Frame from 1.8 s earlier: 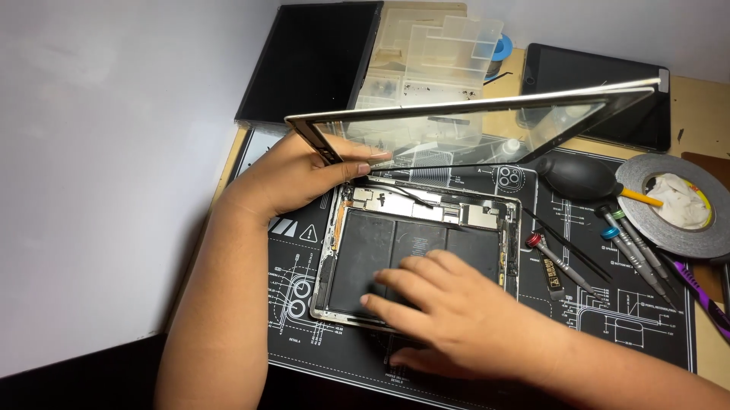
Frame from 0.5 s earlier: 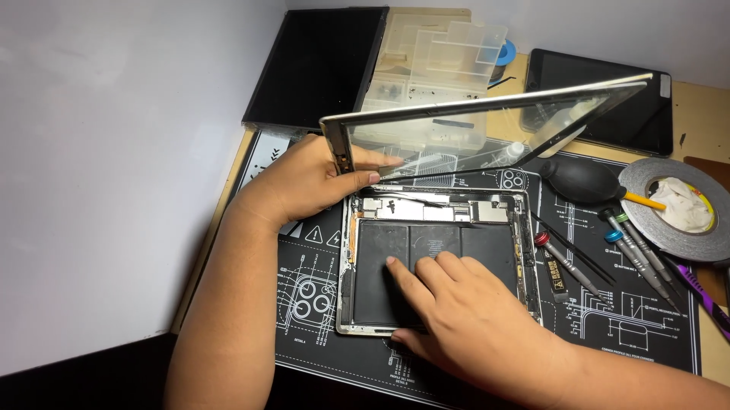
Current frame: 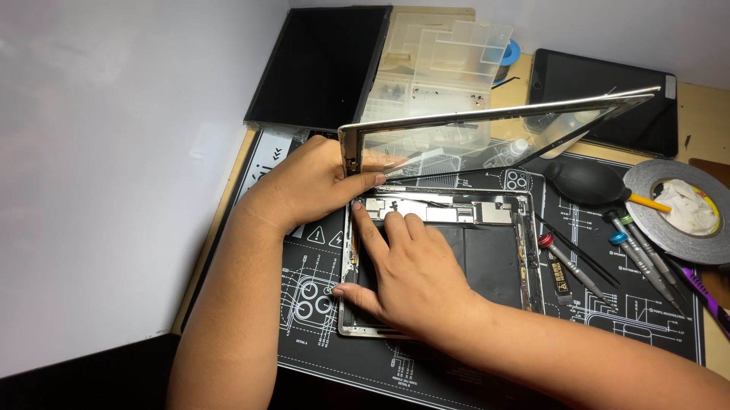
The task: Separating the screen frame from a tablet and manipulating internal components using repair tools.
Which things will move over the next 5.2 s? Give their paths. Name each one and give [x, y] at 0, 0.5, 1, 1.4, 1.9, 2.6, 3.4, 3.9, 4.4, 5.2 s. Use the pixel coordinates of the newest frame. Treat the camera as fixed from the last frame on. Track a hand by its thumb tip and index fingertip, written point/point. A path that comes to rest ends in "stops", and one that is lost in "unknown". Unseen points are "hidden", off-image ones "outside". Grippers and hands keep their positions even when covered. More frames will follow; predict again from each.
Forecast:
glass screen frame: [473, 141] [470, 135] [469, 142] [467, 151] [468, 157] [471, 150] [460, 138] [462, 162] [439, 170] [419, 154]
open tablet body with battery: [440, 265] [440, 265] [440, 265] [440, 265] [440, 265] [439, 265] [444, 269] [450, 284] [451, 294] [451, 294]
left hand: [383, 176]/[405, 157] [379, 176]/[406, 161] [382, 176]/[403, 164] [379, 178]/[400, 167] [380, 179]/[402, 164] [379, 177]/[402, 163] [378, 186]/[402, 169] [377, 216]/[395, 191] [368, 241]/[382, 211] [358, 232]/[372, 204]
right hand: [332, 291]/[360, 206] [334, 286]/[362, 205] [343, 287]/[363, 210] [421, 327]/[450, 305] [577, 274]/[615, 252] [403, 347]/[405, 349] [391, 336]/[398, 348] [404, 357]/[419, 369] [410, 379]/[435, 385] [399, 391]/[413, 383]

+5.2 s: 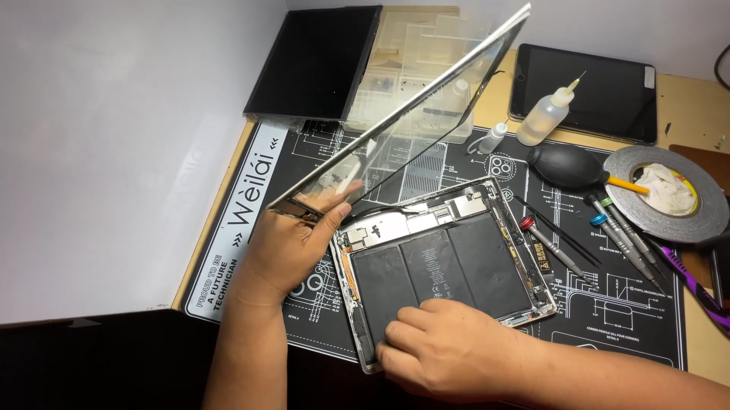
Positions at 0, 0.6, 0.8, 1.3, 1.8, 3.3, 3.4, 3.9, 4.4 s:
glass screen frame: [401, 134] [397, 136] [389, 127] [361, 113] [352, 110] [288, 154] [285, 152] [299, 164] [292, 172]
open tablet body with battery: [436, 270] [435, 272] [437, 273] [427, 271] [397, 256] [385, 248] stops
left hand: [346, 207]/[359, 181] [343, 211]/[356, 185] [338, 213]/[350, 186] [323, 204]/[332, 178] [318, 201]/[328, 178] [281, 241]/[286, 215] [281, 241]/[287, 216] [286, 247]/[287, 235] [285, 251]/[279, 246]
right hand: [386, 361]/[400, 355] [420, 319]/[448, 310] [500, 229]/[521, 242] [485, 199]/[490, 183] [448, 175]/[442, 169] [368, 298]/[361, 268] [365, 353]/[348, 305] [378, 366]/[322, 320] [344, 375]/[317, 295]

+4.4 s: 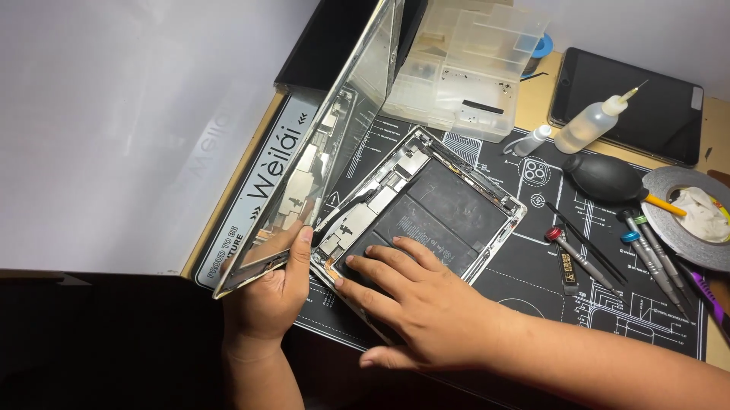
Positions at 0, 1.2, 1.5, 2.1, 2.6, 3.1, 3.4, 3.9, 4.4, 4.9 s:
black tweezers: [586, 243] [586, 243] [586, 243] [586, 243] [586, 243] [586, 243] [586, 243] [586, 243] [564, 217] [565, 214]
left hand: [308, 230]/[302, 224] [302, 224]/[309, 205] [305, 222]/[305, 216] [301, 224]/[301, 219] [296, 223]/[301, 226] [300, 220]/[303, 199] [299, 221]/[305, 227] [303, 225]/[304, 218] stops
right hand: [358, 365]/[337, 280] [334, 331]/[330, 262] [334, 328]/[331, 256] [332, 329]/[329, 255] [339, 328]/[321, 261] [336, 325]/[321, 260] [335, 326]/[320, 257] [372, 307]/[362, 258] [601, 239]/[610, 255] [579, 229]/[607, 220]

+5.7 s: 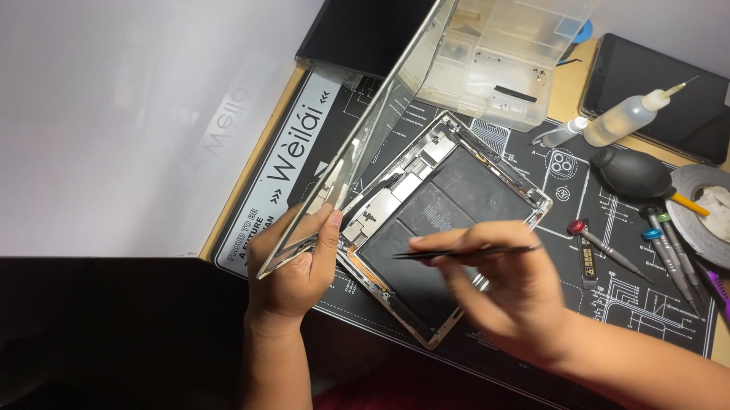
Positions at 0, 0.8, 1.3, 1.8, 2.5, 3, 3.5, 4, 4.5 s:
black tweezers: [468, 252] [351, 259] stops
right hand: [444, 268]/[457, 253] [372, 308]/[352, 290] [373, 303]/[351, 285] [375, 300]/[351, 280] [382, 295]/[356, 274] [390, 293]/[369, 272] [386, 297]/[362, 276] stops

